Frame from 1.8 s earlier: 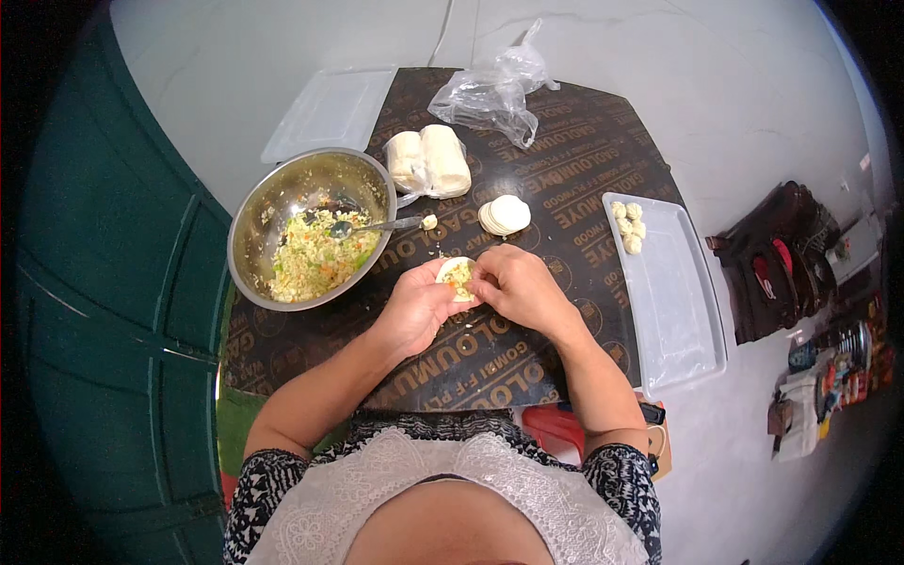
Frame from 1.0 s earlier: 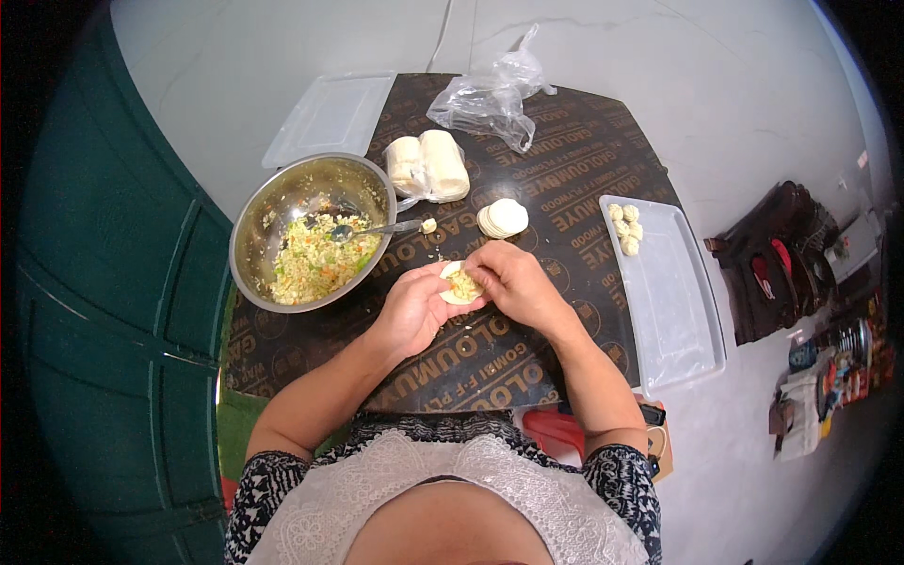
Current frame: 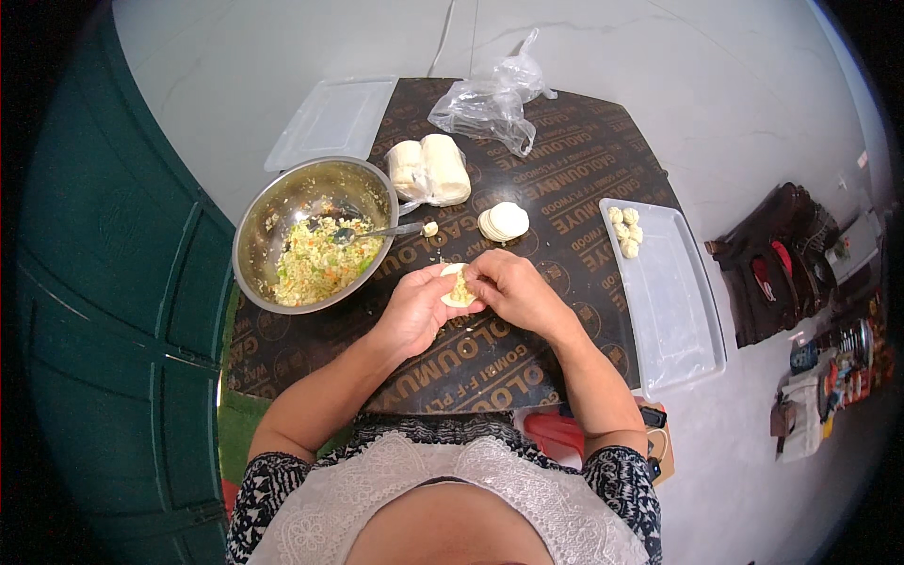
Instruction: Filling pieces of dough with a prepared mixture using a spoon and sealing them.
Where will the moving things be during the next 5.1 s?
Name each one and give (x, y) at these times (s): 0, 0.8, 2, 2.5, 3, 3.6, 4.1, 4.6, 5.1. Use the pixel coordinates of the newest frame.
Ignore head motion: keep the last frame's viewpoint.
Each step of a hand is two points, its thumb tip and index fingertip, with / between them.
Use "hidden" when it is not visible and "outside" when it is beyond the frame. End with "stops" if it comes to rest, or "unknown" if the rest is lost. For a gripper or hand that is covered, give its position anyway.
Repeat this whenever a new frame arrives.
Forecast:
round dough wrapper with filling (dumpling): (458, 285) (453, 279) (451, 281) (436, 259) (436, 266) (453, 285) (444, 274) (451, 280) (453, 281)
left hand: (452, 275)/(470, 269) (449, 270)/(460, 266) (444, 270)/(456, 269) (419, 247)/(435, 242) (418, 251)/(437, 247) (440, 270)/(459, 265) (430, 262)/(449, 260) (442, 276)/(459, 265) (446, 291)/(464, 266)
right hand: (472, 283)/(474, 278) (471, 275)/(472, 273) (468, 279)/(473, 285) (459, 308)/(471, 265) (471, 282)/(477, 276) (465, 276)/(465, 272) (482, 261)/(489, 259) (467, 285)/(473, 279) (468, 273)/(471, 271)

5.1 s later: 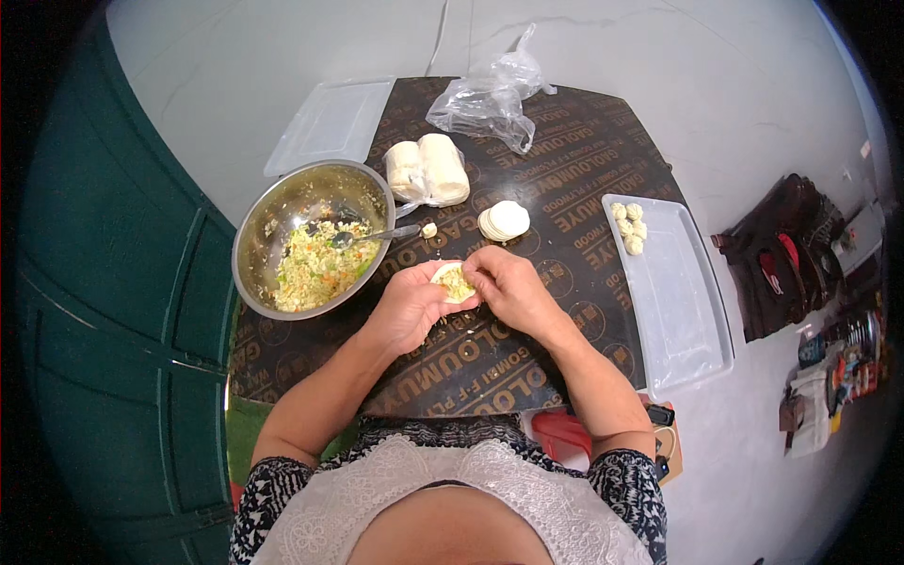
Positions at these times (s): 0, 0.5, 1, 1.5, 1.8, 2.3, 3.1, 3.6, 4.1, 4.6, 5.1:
left hand: (447, 293)/(465, 267) (439, 268)/(456, 262) (447, 273)/(456, 268) (449, 278)/(452, 275) (444, 273)/(447, 272) (448, 277)/(450, 275) (441, 271)/(449, 271) (450, 284)/(454, 285) (439, 271)/(450, 265) (442, 273)/(451, 265) (446, 278)/(451, 279)

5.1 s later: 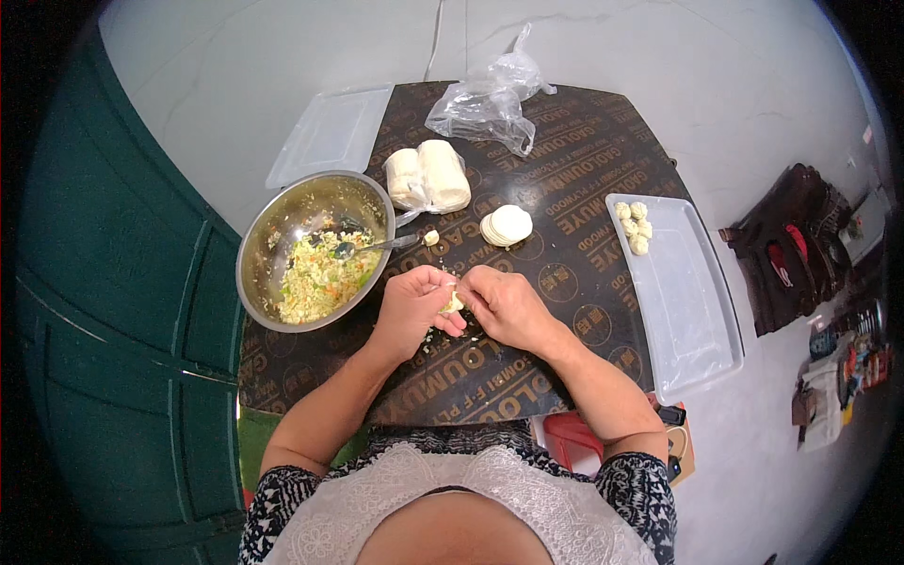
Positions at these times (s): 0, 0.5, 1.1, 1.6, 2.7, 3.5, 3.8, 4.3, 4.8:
round dough wrapper with filling (dumpling): (452, 298) (457, 279) (457, 280) (459, 292) stops
left hand: (449, 285)/(454, 285) (440, 275)/(450, 264) (442, 275)/(456, 266) (453, 283)/(461, 277) (444, 278)/(449, 279) (447, 286)/(451, 287) (444, 281)/(446, 276) stops
right hand: (462, 295)/(469, 291) (478, 281)/(480, 278) (473, 280)/(480, 282) (468, 287)/(477, 287) stops

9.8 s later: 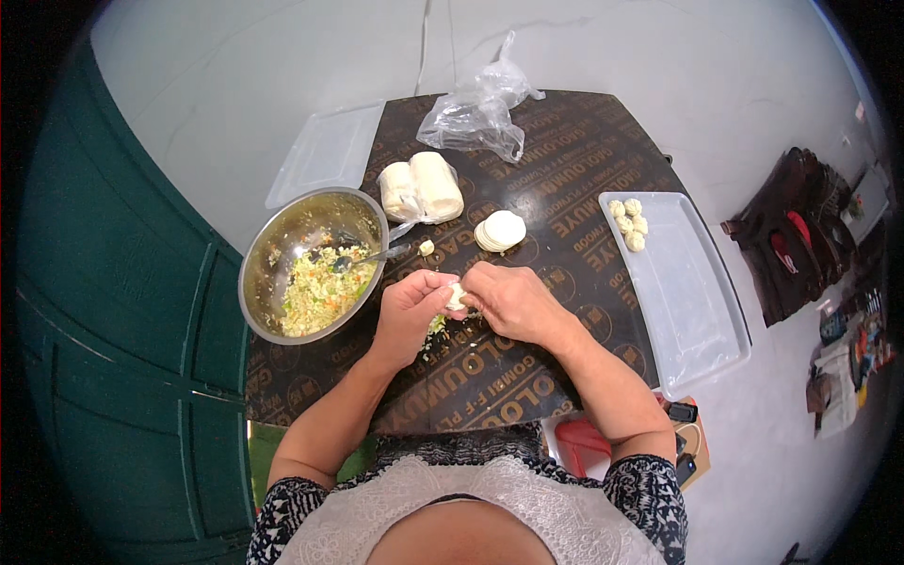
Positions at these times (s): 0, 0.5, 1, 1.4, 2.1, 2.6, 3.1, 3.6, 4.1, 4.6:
round dough wrapper with filling (dumpling): (456, 297) (455, 294) (452, 305) (456, 290) (464, 297) (457, 287) (546, 251) (640, 257) stops
left hand: (446, 290)/(456, 282) (441, 282)/(455, 281) (443, 286)/(455, 296) (441, 282)/(458, 275) (450, 288)/(464, 282) (445, 278)/(452, 264) (444, 272)/(453, 267) (450, 283)/(462, 281) (461, 295)/(468, 277) (460, 296)/(472, 285)
right hand: (466, 297)/(474, 288) (466, 296)/(474, 291) (456, 307)/(465, 293) (467, 289)/(474, 285) (473, 298)/(478, 287) (465, 286)/(463, 256) (549, 259)/(557, 243) (643, 255)/(649, 258) (603, 238)/(615, 238) (523, 216)/(526, 218)

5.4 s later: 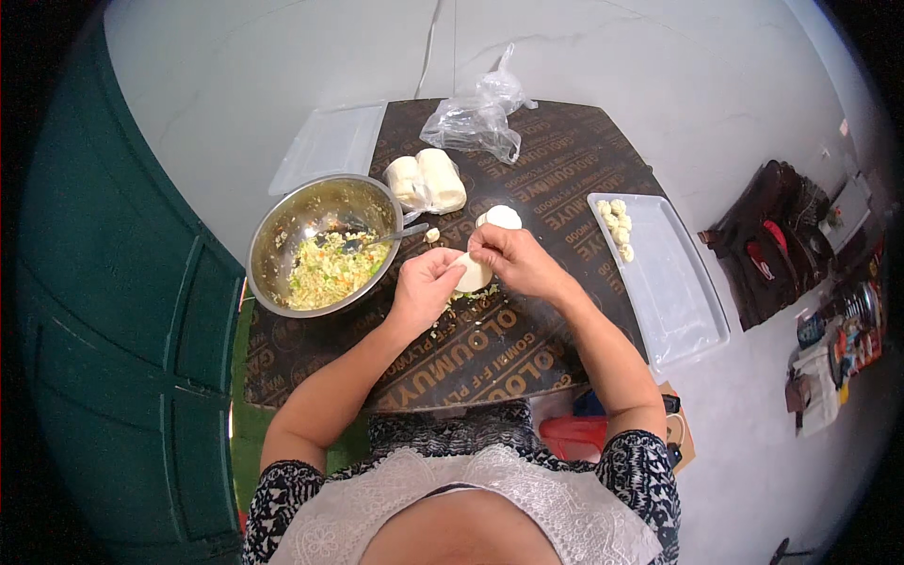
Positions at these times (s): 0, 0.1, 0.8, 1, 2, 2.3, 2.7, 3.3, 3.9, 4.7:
round white dough wrapper: (472, 273) (471, 274) (462, 275) (463, 276) (471, 298) (450, 317) (312, 241) (295, 248) (304, 246) (325, 248)
metal spoon: (384, 237) (384, 237) (384, 237) (384, 237) (384, 237) (384, 237) (358, 221) (339, 231) (369, 232) (351, 216)
left hand: (464, 268)/(464, 249) (461, 272)/(464, 262) (456, 273)/(461, 271) (456, 272)/(459, 271) (473, 289)/(476, 280) (450, 308)/(457, 295) (301, 232)/(308, 227) (282, 240)/(289, 234) (292, 236)/(299, 231) (306, 240)/(317, 230)
right hand: (473, 253)/(474, 252) (470, 255)/(474, 258) (470, 266)/(476, 275) (475, 259)/(482, 270) (469, 268)/(471, 271) (422, 243)/(420, 225) (367, 204)/(374, 197) (328, 196)/(330, 204) (382, 219)/(379, 227) (392, 202)/(374, 204)

